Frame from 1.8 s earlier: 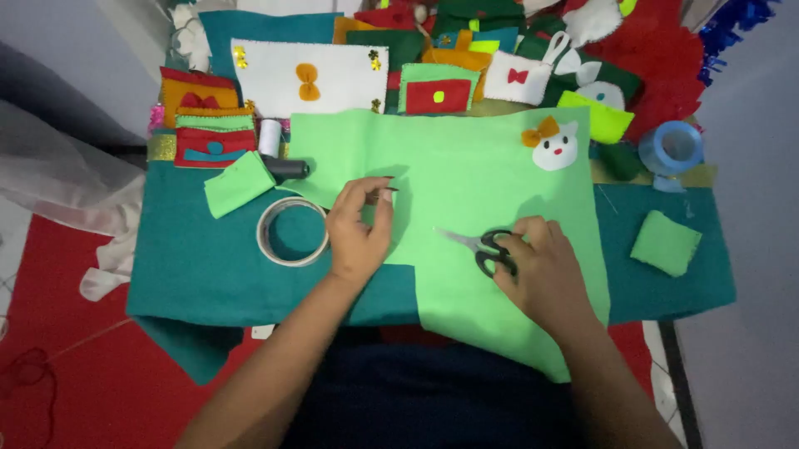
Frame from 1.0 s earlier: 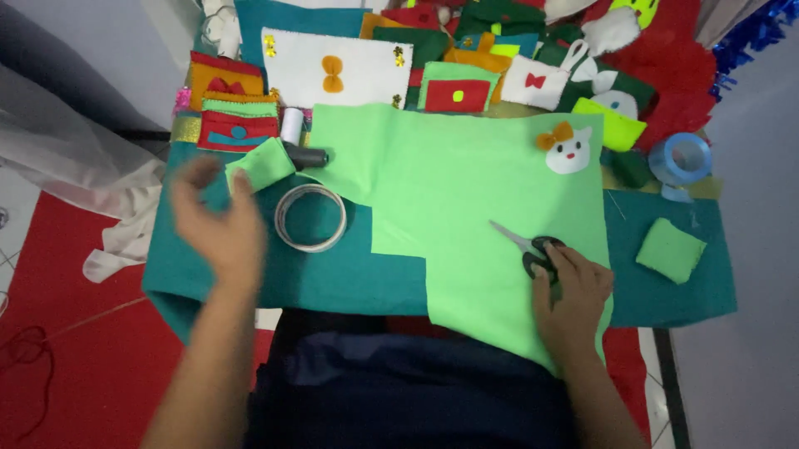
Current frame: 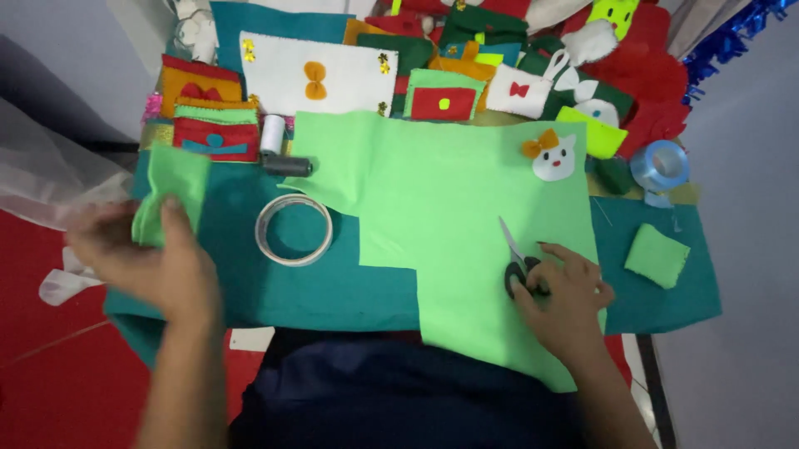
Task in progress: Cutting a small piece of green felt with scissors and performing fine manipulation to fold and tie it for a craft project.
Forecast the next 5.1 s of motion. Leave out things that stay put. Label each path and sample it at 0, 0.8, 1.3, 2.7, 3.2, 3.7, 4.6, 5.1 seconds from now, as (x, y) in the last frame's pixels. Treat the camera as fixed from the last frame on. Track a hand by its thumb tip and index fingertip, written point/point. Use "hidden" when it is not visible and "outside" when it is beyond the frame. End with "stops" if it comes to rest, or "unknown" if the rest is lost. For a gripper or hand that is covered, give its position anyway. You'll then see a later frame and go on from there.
black-handled scissors: (519, 264) (568, 251) stops
folded light green felt piece: (172, 196) (442, 254) (440, 255) (449, 253) (458, 237) (459, 240) stops
left hand: (165, 205)/(116, 213) (466, 250)/(465, 239) (456, 263)/(444, 197) (457, 252)/(442, 207) (464, 239)/(443, 200) (460, 235)/(474, 217) (457, 240)/(468, 222) (458, 239)/(472, 225)
right hand: (516, 289)/(530, 294) (471, 255)/(467, 252) (469, 258)/(467, 252) (594, 254)/(589, 250) (479, 238)/(491, 222) (488, 236)/(500, 232) (491, 231)/(493, 223) (493, 232)/(497, 229)

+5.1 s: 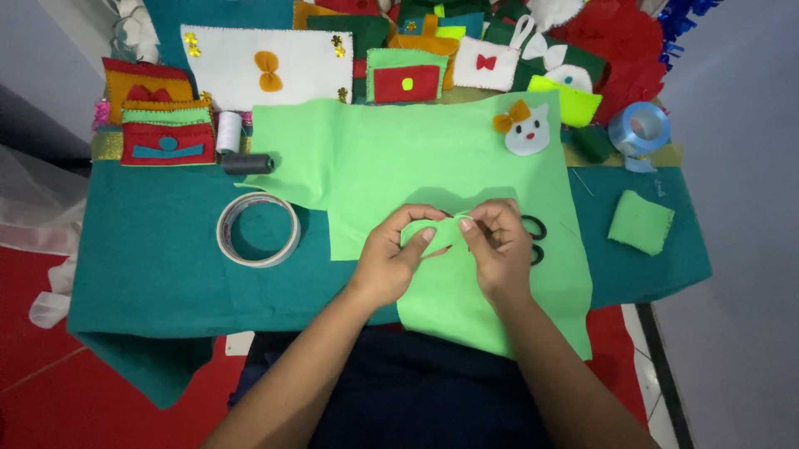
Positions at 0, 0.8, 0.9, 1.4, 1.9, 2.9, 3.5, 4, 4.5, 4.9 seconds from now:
folded light green felt piece: (437, 233) (444, 232) (444, 233) (449, 199) (425, 213) (420, 218) (456, 226) (457, 228) (439, 227) (422, 217)
left hand: (430, 228)/(443, 212) (407, 223)/(413, 226) (408, 224)/(415, 230) (436, 236)/(403, 192) (425, 229)/(430, 210) (425, 236)/(413, 197) (453, 258)/(468, 233) (455, 265)/(467, 232) (446, 259)/(431, 201) (435, 250)/(425, 205)
right hand: (466, 217)/(471, 215) (479, 214)/(482, 213) (478, 216)/(481, 215) (475, 225)/(484, 229) (455, 240)/(458, 240) (460, 238)/(463, 245) (475, 224)/(467, 221) (480, 219)/(473, 228) (533, 264)/(541, 235) (527, 260)/(545, 250)

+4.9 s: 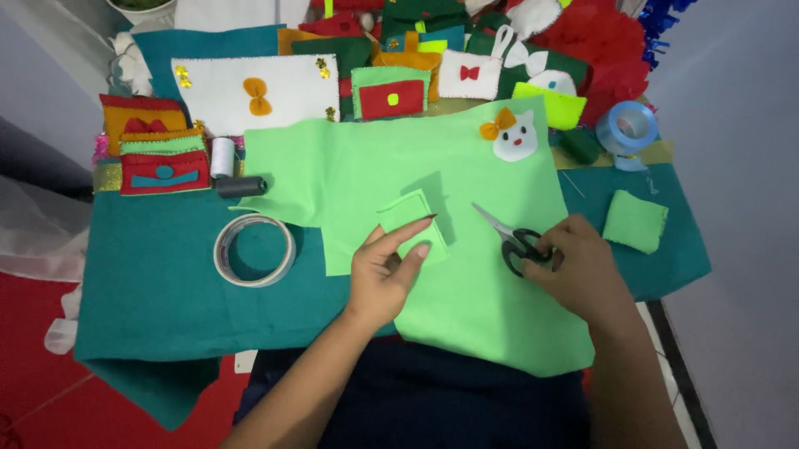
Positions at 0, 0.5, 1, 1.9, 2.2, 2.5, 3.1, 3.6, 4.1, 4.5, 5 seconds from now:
black-handled scissors: (513, 241) (514, 241) (474, 313) (462, 304) (463, 303) (463, 304) (464, 306) (463, 303) (463, 303) (464, 302) (464, 308)
left hand: (428, 259)/(415, 216) (428, 256)/(423, 222) (433, 256)/(417, 219) (445, 264)/(428, 223) stops
right hand: (523, 264)/(541, 253) (512, 262)/(525, 242) (458, 327)/(474, 331) (447, 306)/(456, 324) (446, 312)/(465, 320) (450, 315)/(472, 322) (447, 318)/(470, 324) (447, 310)/(465, 321) (446, 314)/(471, 321) (446, 318)/(473, 324) (446, 317)/(458, 332)

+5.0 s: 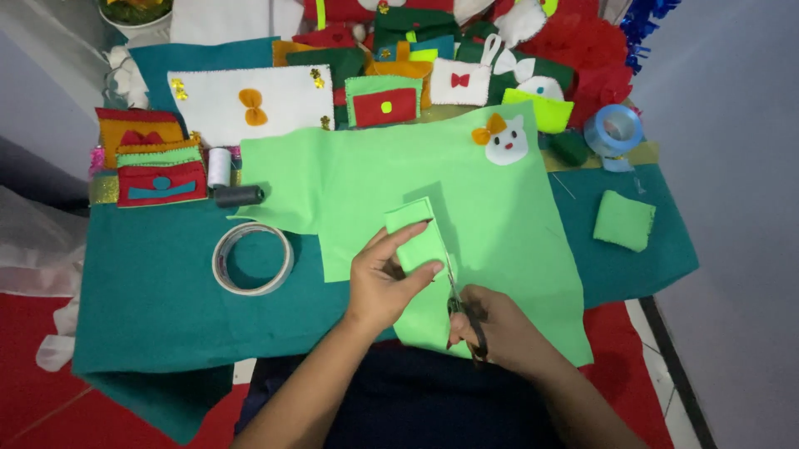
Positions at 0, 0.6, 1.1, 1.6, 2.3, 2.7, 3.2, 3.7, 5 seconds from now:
right hand: (442, 318)/(455, 333) (442, 306)/(454, 319) (440, 312)/(463, 319) (440, 310)/(466, 318) (440, 313)/(465, 318) (446, 305)/(456, 320) (443, 303)/(458, 319) (440, 306)/(460, 318) (452, 297)/(452, 322)

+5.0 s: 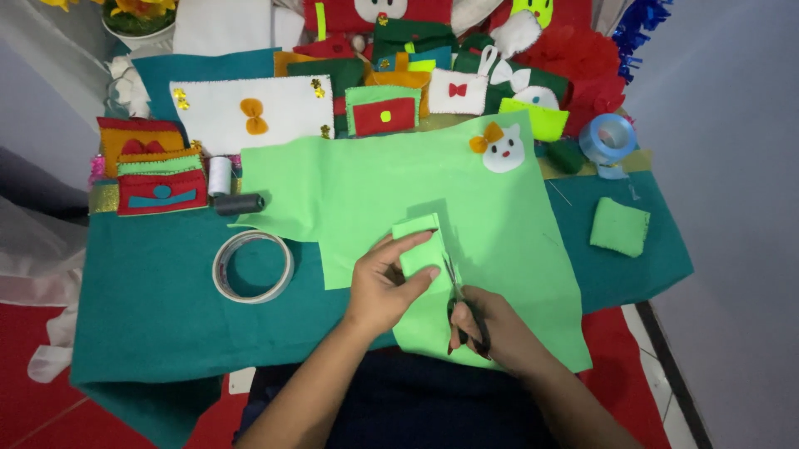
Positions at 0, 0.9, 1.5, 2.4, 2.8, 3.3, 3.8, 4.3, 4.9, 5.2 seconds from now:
folded light green felt piece: (421, 254) (425, 262) (427, 268) stops
left hand: (436, 270)/(431, 237) (439, 276)/(431, 232) (437, 258)/(440, 257) (442, 258)/(443, 259) (442, 256)/(446, 257) (443, 257)/(443, 257) (444, 256)/(444, 256) (450, 259)/(450, 263) (448, 255)/(450, 252) (443, 246)/(446, 248)
right hand: (451, 303)/(451, 328) (440, 302)/(458, 318) (441, 306)/(462, 321) (439, 304)/(459, 320) (440, 301)/(456, 319) (441, 301)/(445, 317) stops

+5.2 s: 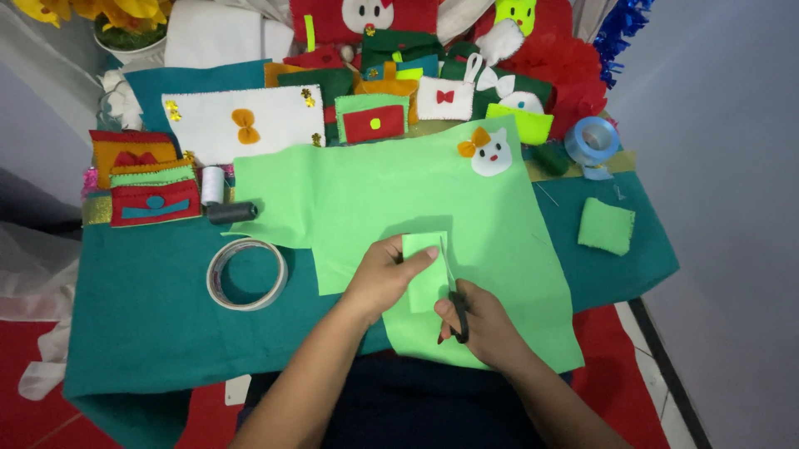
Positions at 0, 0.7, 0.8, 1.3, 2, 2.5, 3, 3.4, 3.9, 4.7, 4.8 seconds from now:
black-handled scissors: (454, 294) (459, 291) (458, 289) (457, 289) (457, 289) (458, 281) (456, 280) (462, 276) (497, 273) (474, 292) (474, 292)
folded light green felt piece: (426, 271) (432, 276) (431, 275) (431, 273) (430, 274) (431, 277) (431, 278) (430, 276) (398, 237) (385, 247) (385, 248)
thin green felt offcut strip: hidden hidden hidden hidden hidden hidden hidden (467, 243) (467, 243) (546, 228) (626, 224)
left hand: (435, 249)/(439, 251) (443, 257)/(447, 255) (441, 257)/(445, 256) (440, 256)/(443, 256) (439, 253)/(442, 252) (444, 258)/(445, 255) (443, 258)/(446, 257) (438, 258)/(441, 253) (388, 222)/(403, 210) (377, 229)/(390, 219) (373, 228)/(389, 222)
right hand: (435, 299)/(443, 315) (437, 289)/(450, 311) (438, 290)/(452, 311) (432, 291)/(450, 313) (433, 291)/(448, 312) (440, 282)/(456, 302) (436, 283)/(458, 303) (434, 283)/(458, 303) (497, 299)/(509, 256) (533, 220)/(529, 224) (603, 213)/(607, 216)

